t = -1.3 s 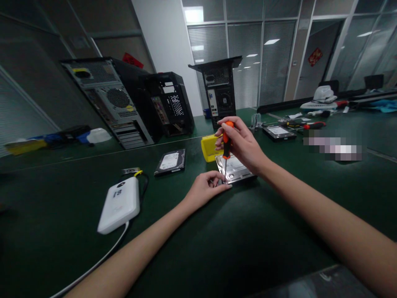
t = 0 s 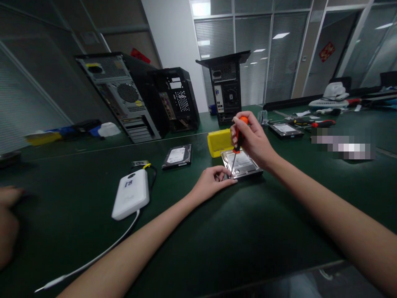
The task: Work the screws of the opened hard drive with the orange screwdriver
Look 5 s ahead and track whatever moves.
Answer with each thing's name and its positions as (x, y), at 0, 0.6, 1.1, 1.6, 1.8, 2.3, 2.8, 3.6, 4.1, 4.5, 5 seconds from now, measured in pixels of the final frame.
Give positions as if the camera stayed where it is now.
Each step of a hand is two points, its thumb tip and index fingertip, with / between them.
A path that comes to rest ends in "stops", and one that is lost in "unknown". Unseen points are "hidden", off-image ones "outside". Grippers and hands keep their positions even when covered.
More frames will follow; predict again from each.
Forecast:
right hand: (237, 121)/(236, 120) (240, 117)/(233, 124) (236, 121)/(237, 123) (251, 110)/(235, 126) (244, 113)/(235, 127) (242, 116)/(238, 125) (241, 115)/(234, 121) (237, 117)/(232, 125) (234, 121)/(237, 124) (239, 114)/(233, 129) (242, 112)/(231, 128)

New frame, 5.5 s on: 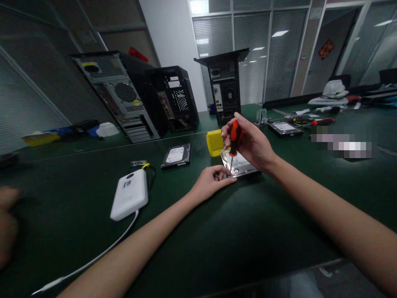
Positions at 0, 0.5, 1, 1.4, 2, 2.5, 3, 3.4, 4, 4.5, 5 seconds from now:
right hand: (238, 114)/(231, 127) (237, 116)/(233, 124) (238, 116)/(233, 128) (235, 117)/(230, 129) (234, 118)/(231, 129) (234, 118)/(230, 124) (240, 111)/(226, 127) (235, 115)/(227, 128) (232, 118)/(228, 125) (235, 117)/(228, 126) (226, 127)/(233, 129)

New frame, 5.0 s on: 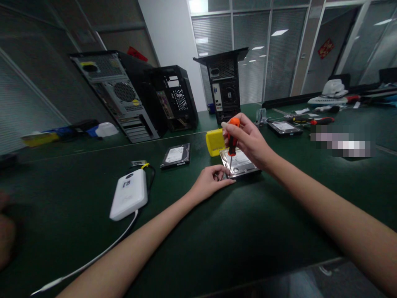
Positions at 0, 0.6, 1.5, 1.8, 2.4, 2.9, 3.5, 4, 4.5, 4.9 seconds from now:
orange and black screwdriver: (233, 146) (232, 144) (234, 144) (235, 146) (262, 127) (267, 140) (267, 140) (266, 140) stops
left hand: (236, 181)/(231, 177) (236, 182)/(231, 178) (235, 181)/(231, 178) (235, 181)/(231, 178) (235, 184)/(231, 174) (221, 148)/(223, 147) (234, 143)/(234, 141) (232, 143)/(232, 141) (228, 148)/(229, 148) (220, 164)/(222, 164)
right hand: (225, 127)/(232, 128) (234, 122)/(222, 119) (225, 131)/(225, 121) (223, 139)/(232, 136) (266, 108)/(266, 118) (271, 128)/(273, 135) (272, 128)/(273, 134) (271, 129)/(272, 134) stops

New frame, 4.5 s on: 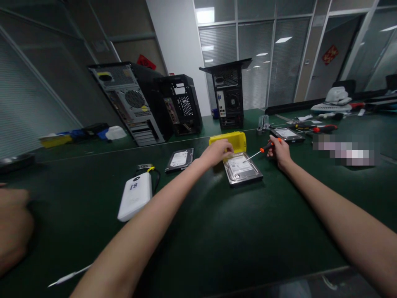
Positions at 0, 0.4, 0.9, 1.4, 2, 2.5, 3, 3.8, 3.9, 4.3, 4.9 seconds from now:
orange and black screwdriver: (266, 148) (266, 148) (267, 148) (262, 148) (247, 145) stops
left hand: (231, 154)/(232, 154) (222, 170)/(224, 169) (224, 169)/(225, 168) (224, 170)/(226, 169) (224, 171)/(226, 168) (224, 172)/(228, 168) (224, 172)/(227, 169) (223, 172)/(226, 169) (223, 172)/(226, 169) (222, 170)/(223, 168) (217, 171)/(221, 171)
right hand: (270, 136)/(270, 142) (271, 136)/(271, 142) (271, 136)/(272, 141) (267, 134)/(268, 140) (251, 134)/(254, 136) (247, 136)/(249, 137) (244, 139)/(247, 137) (245, 138)/(248, 136) stops

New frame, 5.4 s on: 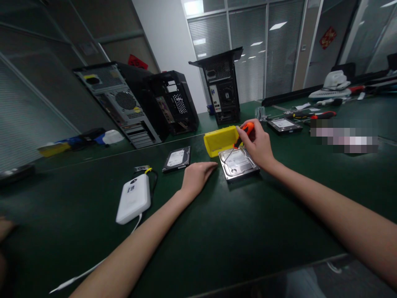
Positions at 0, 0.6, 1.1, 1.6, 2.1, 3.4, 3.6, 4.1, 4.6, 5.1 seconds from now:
orange and black screwdriver: (238, 142) (237, 141) (237, 141) (237, 141) (237, 142) (238, 141) (238, 140) (234, 142) (233, 143) (230, 145)
left hand: (215, 168)/(219, 165) (219, 166)/(222, 154) (220, 166)/(222, 154) (221, 164)/(222, 163) (222, 164)/(223, 164) (212, 170)/(213, 170) (214, 165)/(214, 165) (218, 166)/(215, 160) stops
right hand: (239, 131)/(243, 130) (238, 131)/(241, 128) (237, 131)/(241, 129) (237, 131)/(241, 129) (236, 131)/(240, 130) (238, 132)/(241, 129) (238, 132)/(242, 129) (235, 134)/(238, 130) (233, 135)/(237, 131) (229, 138)/(232, 131)

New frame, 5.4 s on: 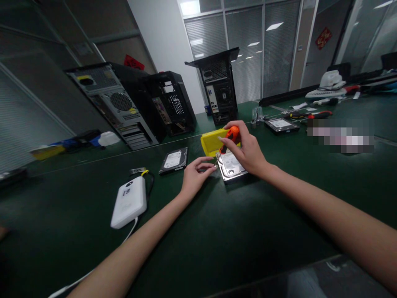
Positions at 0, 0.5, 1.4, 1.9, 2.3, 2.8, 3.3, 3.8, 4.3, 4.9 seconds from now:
small metal screw: (216, 166) (218, 163) (220, 163) (222, 162) (222, 162) (221, 163) (220, 167) (219, 172) (218, 178) (217, 176)
left hand: (216, 168)/(213, 159) (220, 164)/(215, 157) (221, 166)/(216, 155) (221, 166)/(217, 154) (221, 166)/(218, 154) (219, 165)/(218, 156) (211, 180)/(214, 177) (214, 172)/(217, 172) (215, 177)/(218, 178) (214, 176)/(216, 177)

